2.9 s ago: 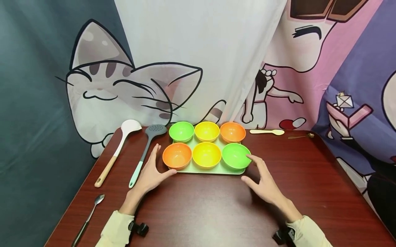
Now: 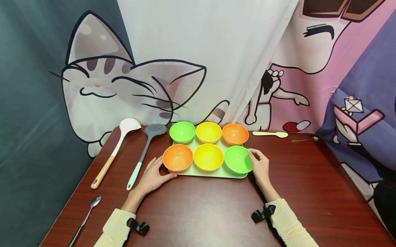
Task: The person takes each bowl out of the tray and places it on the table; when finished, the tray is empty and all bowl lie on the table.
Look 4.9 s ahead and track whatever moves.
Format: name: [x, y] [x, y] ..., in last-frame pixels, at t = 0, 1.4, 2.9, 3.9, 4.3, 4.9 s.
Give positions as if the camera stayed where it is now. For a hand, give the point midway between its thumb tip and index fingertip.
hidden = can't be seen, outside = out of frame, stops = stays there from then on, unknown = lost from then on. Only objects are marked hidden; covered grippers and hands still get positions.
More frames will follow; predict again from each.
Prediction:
green plastic bowl: [239, 160] [241, 161] [272, 153] [310, 152] [320, 151] [326, 152]
right hand: [249, 152] [250, 152] [283, 148] [326, 155] [337, 162] [339, 162]

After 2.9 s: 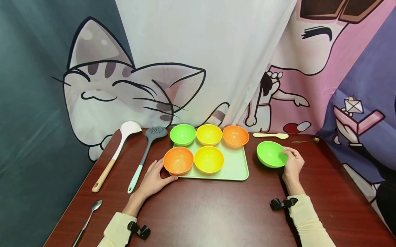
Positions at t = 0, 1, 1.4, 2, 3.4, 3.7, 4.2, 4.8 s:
green plastic bowl: [272, 154] [310, 153] [321, 152] [326, 153] stops
right hand: [284, 149] [327, 156] [338, 163] [341, 163] [317, 159] [301, 156] [270, 148] [258, 141]

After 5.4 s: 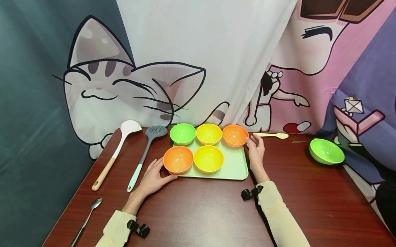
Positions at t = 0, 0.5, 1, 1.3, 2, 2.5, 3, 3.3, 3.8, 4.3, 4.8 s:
orange plastic bowl: [235, 136] [236, 136] [238, 145] [237, 146] [235, 149] [240, 145] [243, 141] [251, 143] [262, 144] [278, 146] [288, 149]
right hand: [251, 136] [248, 135] [247, 138] [246, 139] [245, 141] [250, 141] [255, 142] [263, 143] [275, 146] [293, 151] [304, 155]

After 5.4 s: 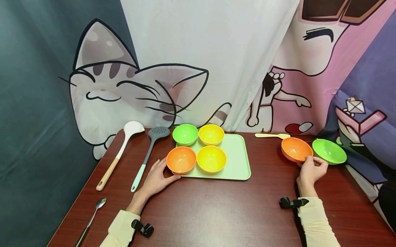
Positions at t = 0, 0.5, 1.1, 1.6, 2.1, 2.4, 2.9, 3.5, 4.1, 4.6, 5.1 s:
right hand: [313, 158] [314, 158] [313, 157] [316, 157] [317, 158] [316, 159] [304, 159] [281, 157] [249, 158] [236, 156] [225, 154]

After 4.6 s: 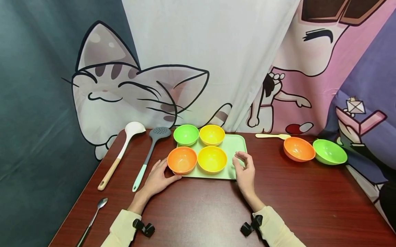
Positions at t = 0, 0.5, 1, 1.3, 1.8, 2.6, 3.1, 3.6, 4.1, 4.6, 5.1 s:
yellow plastic bowl: [212, 160] [212, 160] [212, 160] [212, 165] [214, 167] [233, 161] [250, 156] [257, 150] [264, 149] [268, 147] [268, 146]
right hand: [236, 156] [226, 154] [223, 157] [224, 159] [226, 159] [246, 157] [263, 154] [271, 152] [277, 151] [279, 150] [279, 148]

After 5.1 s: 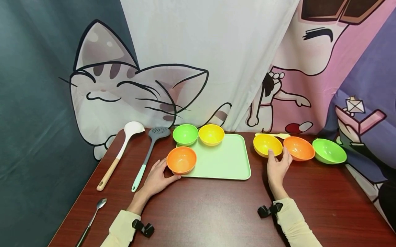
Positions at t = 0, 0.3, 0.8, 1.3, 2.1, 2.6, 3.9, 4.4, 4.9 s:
right hand: [279, 148] [279, 151] [272, 158] [259, 159] [231, 162] [215, 162] [192, 156] [194, 159] [195, 160]

